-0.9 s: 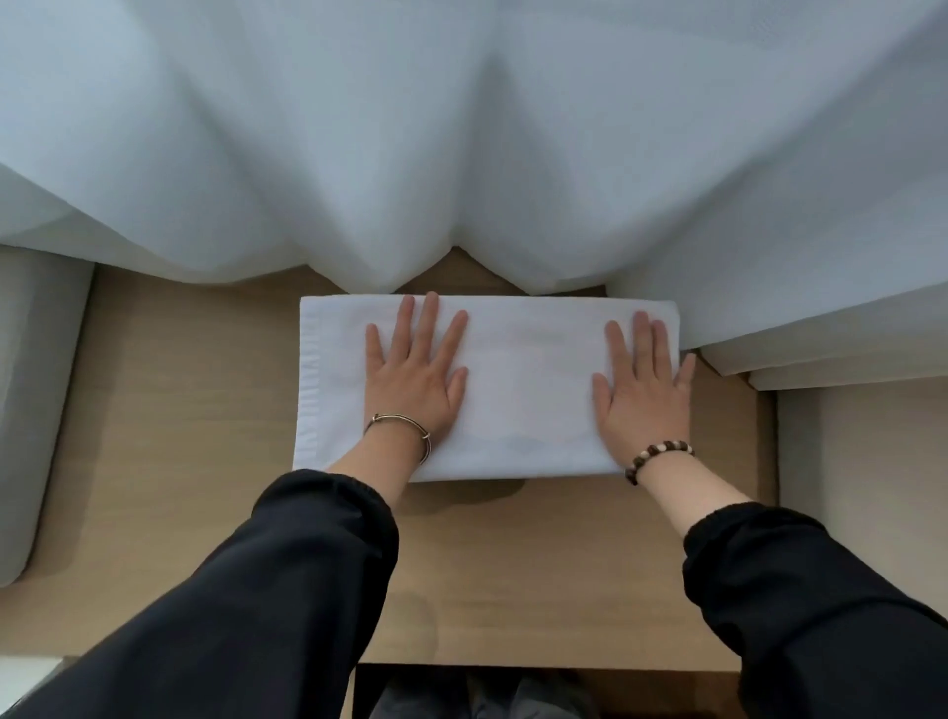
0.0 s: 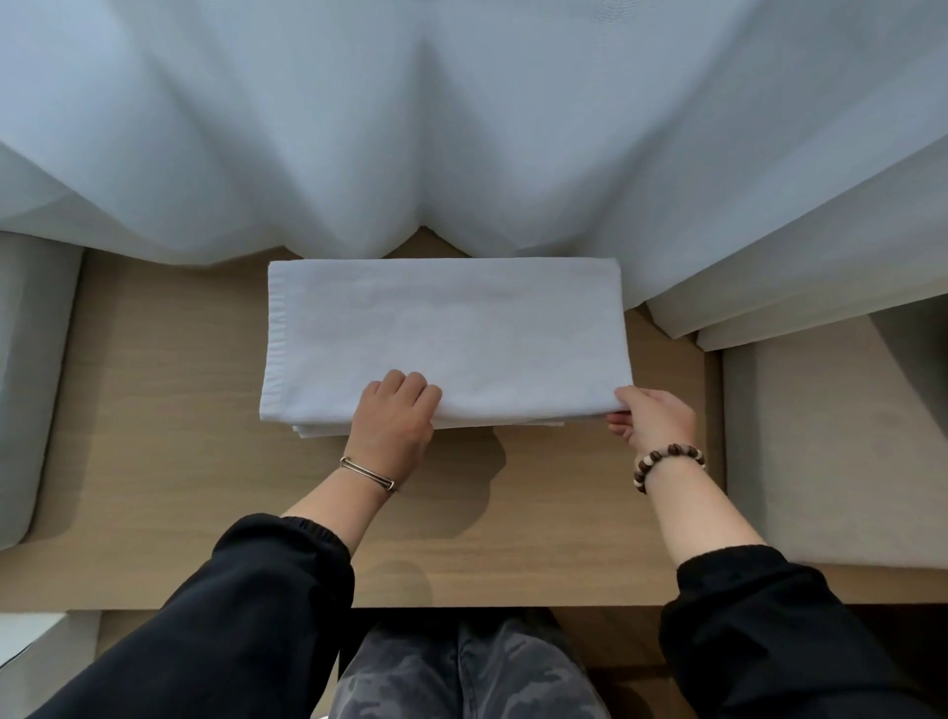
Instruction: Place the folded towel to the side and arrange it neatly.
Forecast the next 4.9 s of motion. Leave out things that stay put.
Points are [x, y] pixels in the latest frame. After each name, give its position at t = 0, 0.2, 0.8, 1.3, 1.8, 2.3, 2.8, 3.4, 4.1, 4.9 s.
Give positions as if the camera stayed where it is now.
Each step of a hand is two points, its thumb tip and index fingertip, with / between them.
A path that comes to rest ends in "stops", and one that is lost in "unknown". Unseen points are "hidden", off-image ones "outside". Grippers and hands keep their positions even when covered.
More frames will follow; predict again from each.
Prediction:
folded white towel: [446, 340] [444, 345] [458, 341] [458, 344] [459, 344] [451, 340] [450, 341] [446, 341] [453, 344] [420, 367]
left hand: [399, 426]/[420, 410] [397, 441]/[421, 416] [304, 404]/[306, 414] [302, 424]/[298, 424] [295, 396]/[245, 358] [392, 308]/[382, 258] [390, 309]/[377, 260] [409, 347]/[402, 295] [271, 382]/[246, 383] [300, 412]/[290, 424]
right hand: [617, 394]/[624, 395] [605, 410]/[607, 407] [539, 397]/[541, 408] [543, 406]/[547, 407] [532, 386]/[524, 441] [470, 305]/[481, 257] [439, 328]/[435, 281] [449, 331]/[456, 279] [445, 353]/[449, 302] [279, 281]/[297, 285]

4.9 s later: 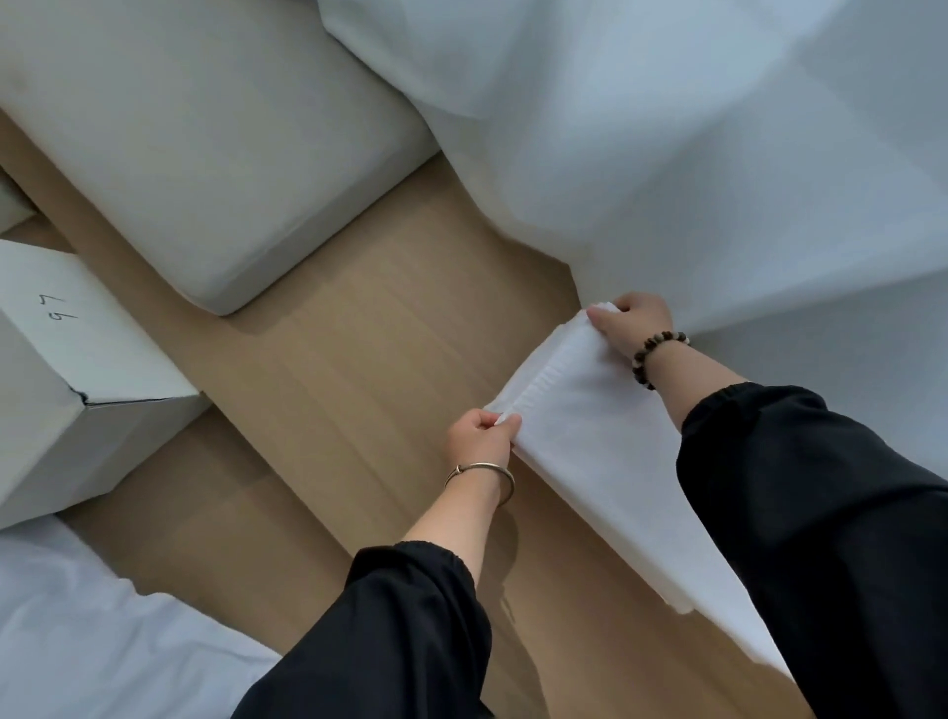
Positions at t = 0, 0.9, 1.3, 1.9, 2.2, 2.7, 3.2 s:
folded white towel: [659, 482] [655, 475] [668, 479] [663, 476] [655, 474] [692, 469] [681, 469]
left hand: [515, 420]/[508, 427] [509, 424]/[503, 432] [533, 437]/[526, 445] [528, 417]/[525, 428] [531, 410]/[528, 426] [582, 429]/[584, 370] [645, 422]/[668, 376]
right hand: [593, 312]/[603, 326] [608, 308]/[620, 340] [610, 290]/[632, 335] [641, 286]/[643, 322] [642, 282]/[639, 338] [627, 380]/[645, 340] [748, 471]/[769, 433]

